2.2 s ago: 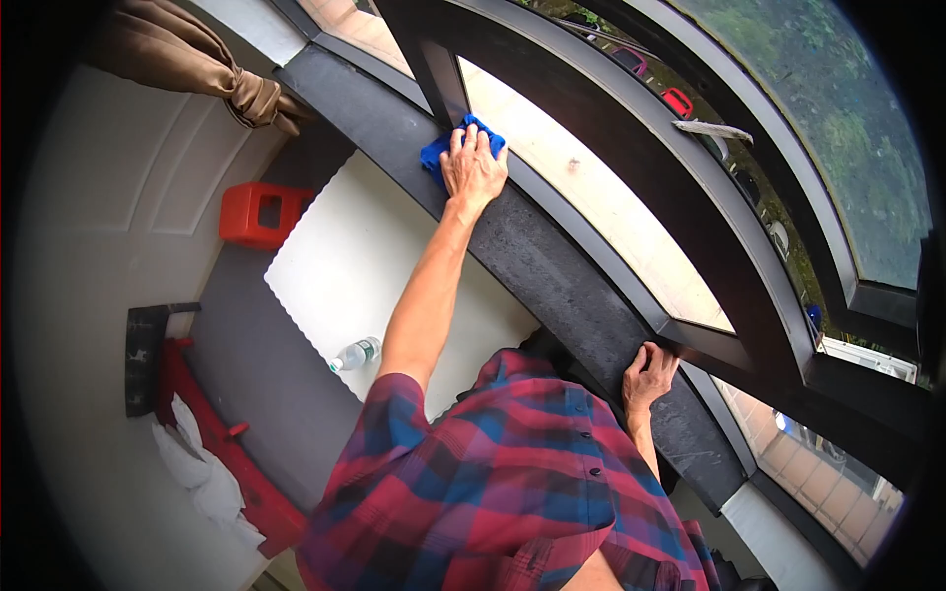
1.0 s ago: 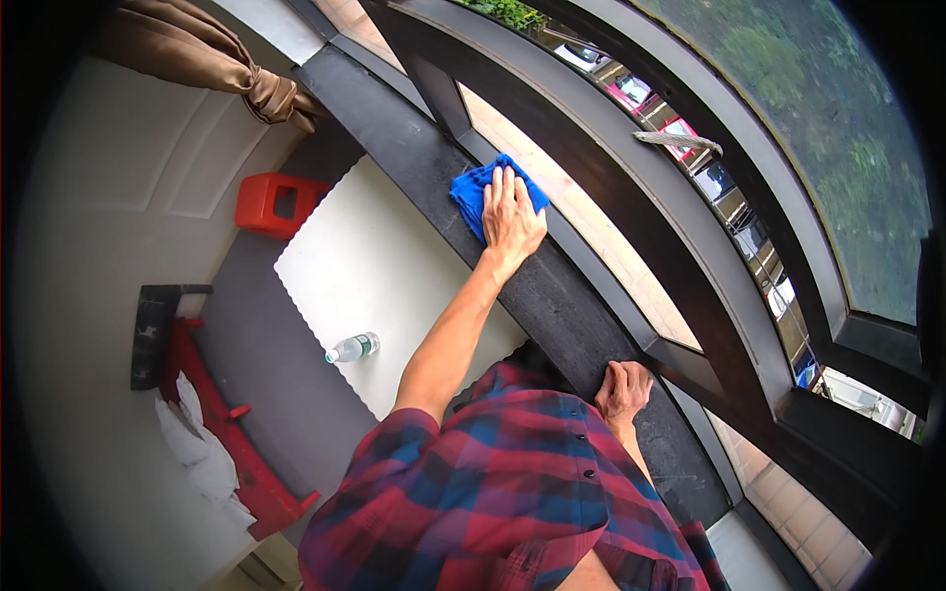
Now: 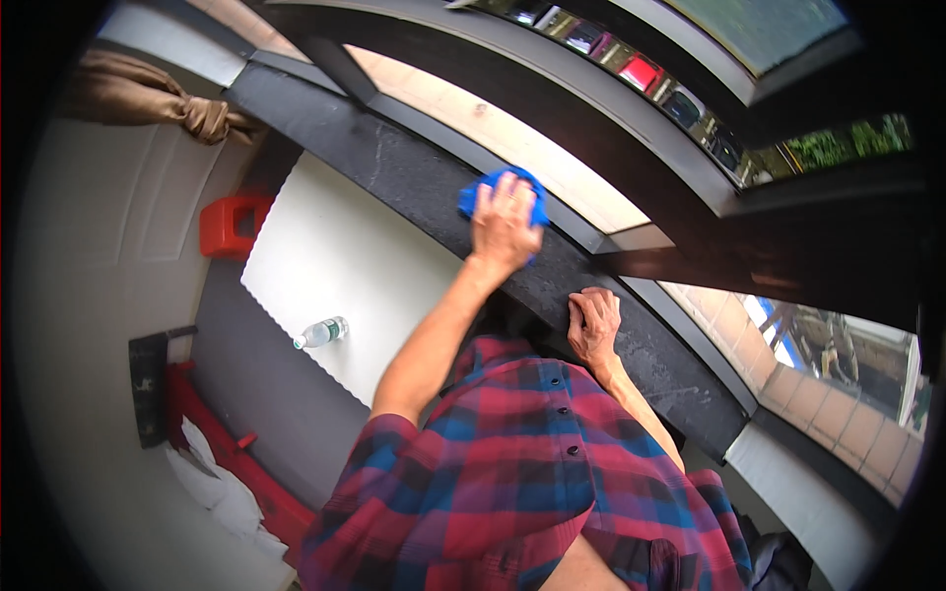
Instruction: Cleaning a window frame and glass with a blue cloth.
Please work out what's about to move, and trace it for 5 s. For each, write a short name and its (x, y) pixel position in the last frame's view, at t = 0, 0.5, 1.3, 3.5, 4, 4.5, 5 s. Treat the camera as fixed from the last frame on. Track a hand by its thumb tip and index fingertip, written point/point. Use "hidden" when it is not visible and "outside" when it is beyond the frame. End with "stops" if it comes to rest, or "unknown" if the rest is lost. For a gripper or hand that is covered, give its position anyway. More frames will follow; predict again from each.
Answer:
blue cloth: (503, 199) (557, 232) (604, 246) (591, 250) (598, 239) (584, 243) (635, 248)
left hand: (533, 217)/(529, 190) (573, 268)/(585, 244) (607, 251)/(620, 229) (596, 253)/(593, 248) (597, 249)/(596, 234) (598, 246)/(596, 235) (640, 251)/(651, 236)
right hand: (576, 305)/(577, 299) (598, 312)/(600, 308) (602, 309)/(602, 306) (600, 310)/(602, 307) (596, 308)/(598, 304) (593, 311)/(594, 308) (584, 313)/(599, 303)

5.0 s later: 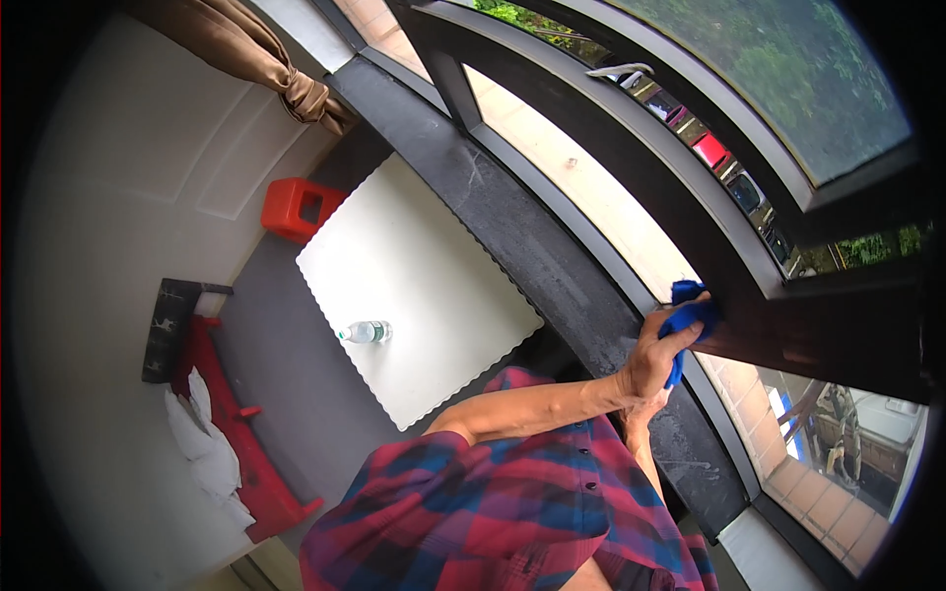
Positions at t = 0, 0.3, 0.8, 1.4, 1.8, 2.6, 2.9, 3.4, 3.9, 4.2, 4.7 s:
blue cloth: (686, 318) (615, 284) (454, 132) (444, 86) (437, 74) (426, 76) (453, 85) (438, 79) (471, 135) (461, 114) (460, 83)
left hand: (690, 321)/(701, 310) (582, 242)/(618, 239) (426, 115)/(438, 109) (433, 77)/(449, 81) (428, 71)/(426, 55) (415, 66)/(410, 64) (455, 82)/(448, 90) (439, 71)/(434, 79) (466, 131)/(453, 141) (457, 112)/(447, 123) (419, 77)/(440, 58)
right hand: (621, 373)/(637, 366) (636, 375)/(639, 369) (633, 368)/(634, 361) (428, 116)/(452, 80) (425, 98)/(442, 63) (419, 101)/(442, 69) (432, 125)/(454, 87) (423, 110)/(451, 71) (445, 148)/(472, 124) (447, 135)/(470, 107) (542, 246)/(543, 228)

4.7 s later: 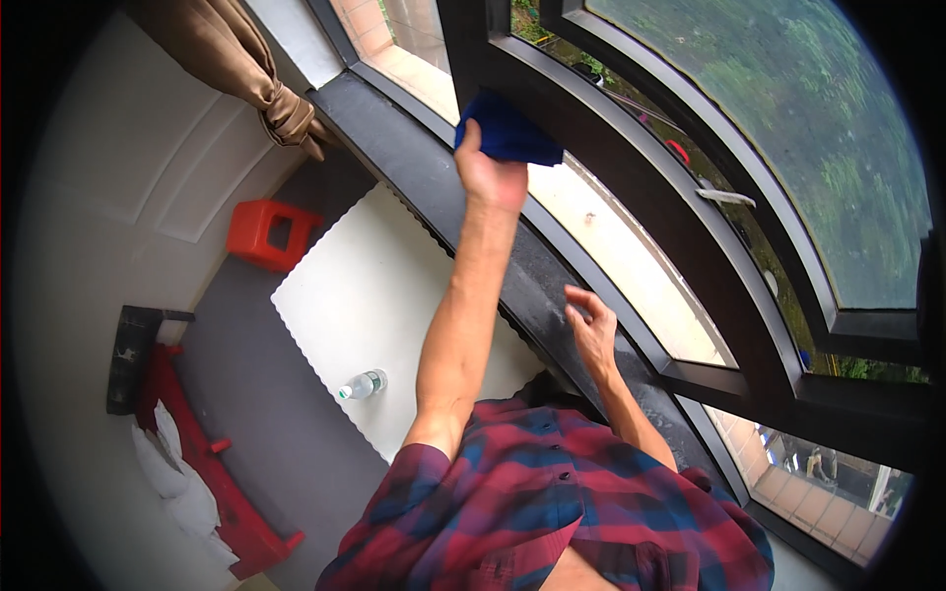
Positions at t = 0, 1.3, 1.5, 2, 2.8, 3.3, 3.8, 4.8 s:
blue cloth: (507, 133) (508, 140) (605, 236) (699, 374) (660, 327) (703, 356) (644, 273) (596, 273)
left hand: (461, 119)/(485, 99) (459, 99)/(488, 82) (575, 180)/(600, 166) (694, 326)/(717, 317) (644, 276)/(667, 265) (683, 306)/(700, 295) (620, 220)/(644, 208) (550, 254)/(580, 227)
right hand: (567, 307)/(568, 289) (609, 364)/(607, 362) (611, 362)/(608, 359) (604, 364)/(601, 356) (608, 361)/(606, 358) (612, 362)/(608, 360) (621, 368)/(617, 364) (620, 370)/(617, 366)

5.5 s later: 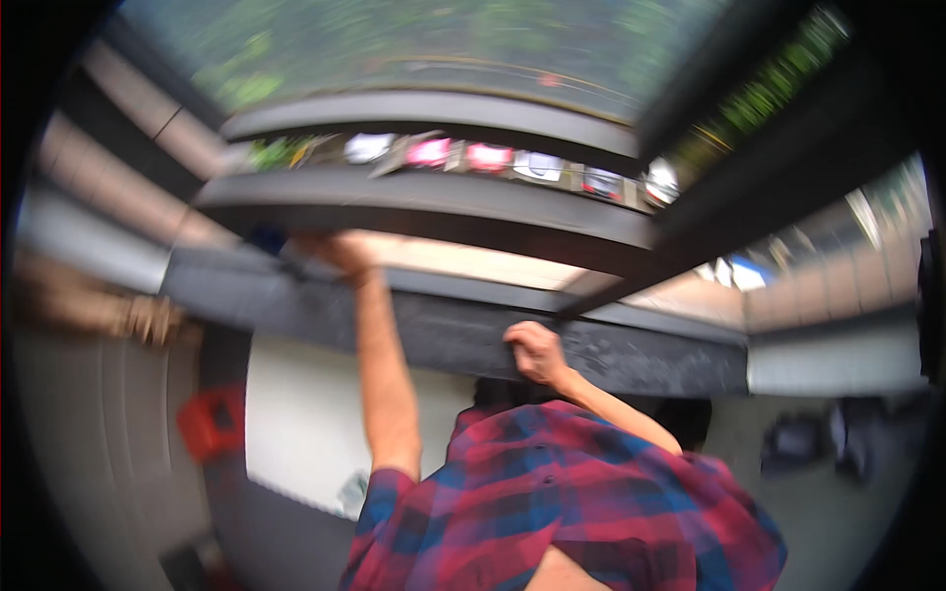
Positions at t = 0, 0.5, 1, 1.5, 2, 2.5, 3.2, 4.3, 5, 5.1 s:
blue cloth: (272, 239) (341, 236) (305, 207) (362, 219) (387, 230) (451, 240) (485, 269) (548, 263) (553, 264) (546, 258)
left hand: (341, 212)/(317, 205) (356, 226)/(327, 223) (339, 196)/(305, 184) (419, 202)/(370, 192) (446, 214)/(395, 202) (488, 237)/(442, 229) (497, 254)/(484, 267) (562, 268)/(567, 264) (570, 270)/(574, 269) (570, 253)/(574, 253)

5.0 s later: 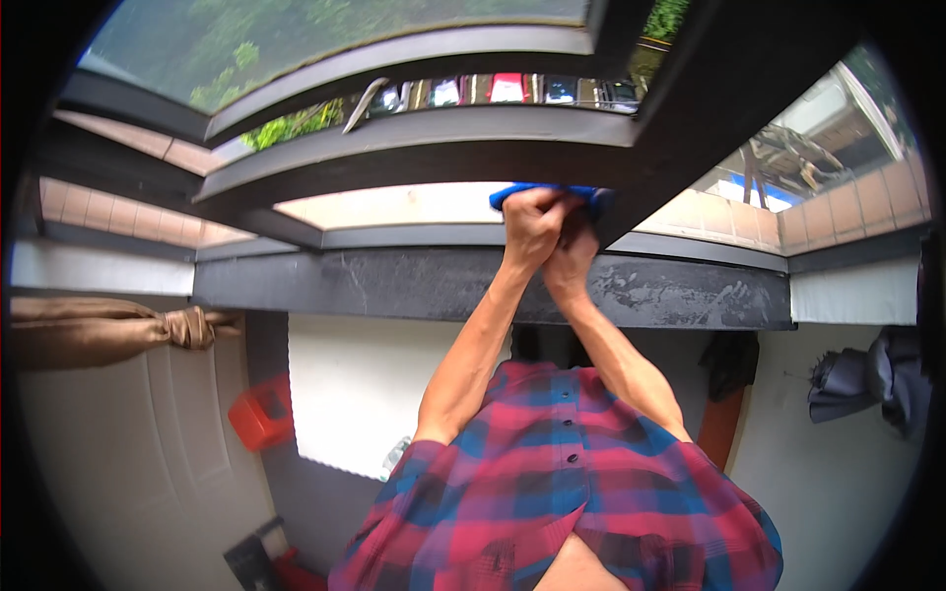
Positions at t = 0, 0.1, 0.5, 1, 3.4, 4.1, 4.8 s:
blue cloth: (551, 197) (538, 191) (384, 195) (288, 218) (456, 216) (423, 235) (534, 160)
left hand: (569, 200)/(574, 198) (561, 181)/(566, 179) (377, 188)/(380, 183) (265, 204)/(258, 193) (464, 210)/(470, 222) (441, 221)/(447, 228) (591, 152)/(587, 156)
right hand: (547, 219)/(554, 207) (545, 210)/(548, 193) (409, 222)/(389, 192) (295, 238)/(277, 215) (537, 272)/(533, 267) (553, 301)/(548, 298) (598, 287)/(595, 284)

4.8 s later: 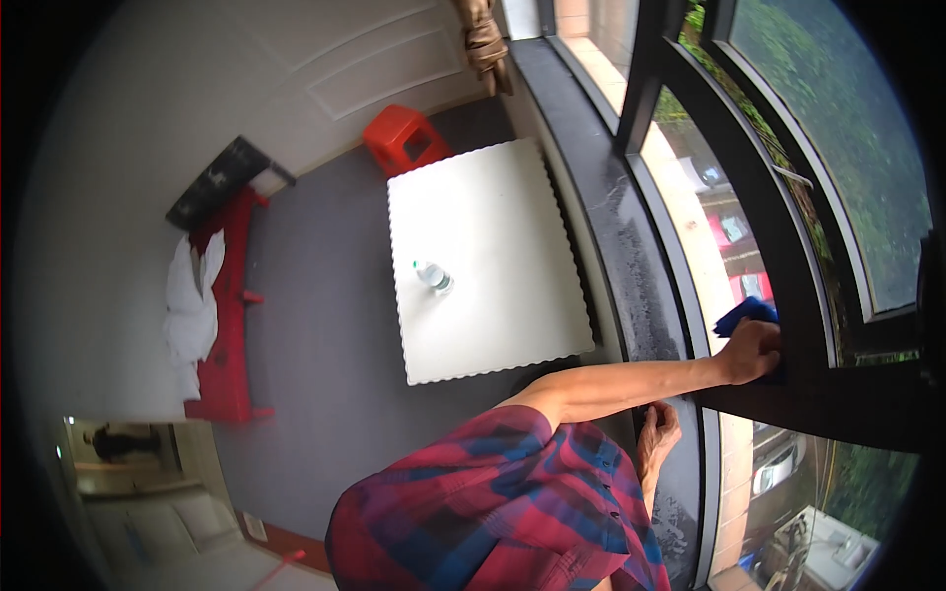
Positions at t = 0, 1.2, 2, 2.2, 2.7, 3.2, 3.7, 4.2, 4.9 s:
blue cloth: (748, 316) (628, 374) (633, 367) (659, 350) (665, 392) (801, 405) (648, 286) (637, 84) (691, 148)
left hand: (767, 358)/(762, 356) (635, 357)/(639, 351) (639, 333)/(640, 336) (651, 317)/(646, 312) (676, 382)/(680, 380) (800, 392)/(795, 371) (667, 274)/(668, 278) (647, 65)/(647, 79) (685, 101)/(680, 135)
right hand: (653, 409)/(655, 405) (671, 373)/(673, 357) (644, 366)/(650, 357) (664, 349)/(676, 346) (681, 394)/(697, 397) (805, 412)/(810, 429) (672, 370)/(688, 373) (646, 369)/(654, 366) (626, 363)/(636, 356)

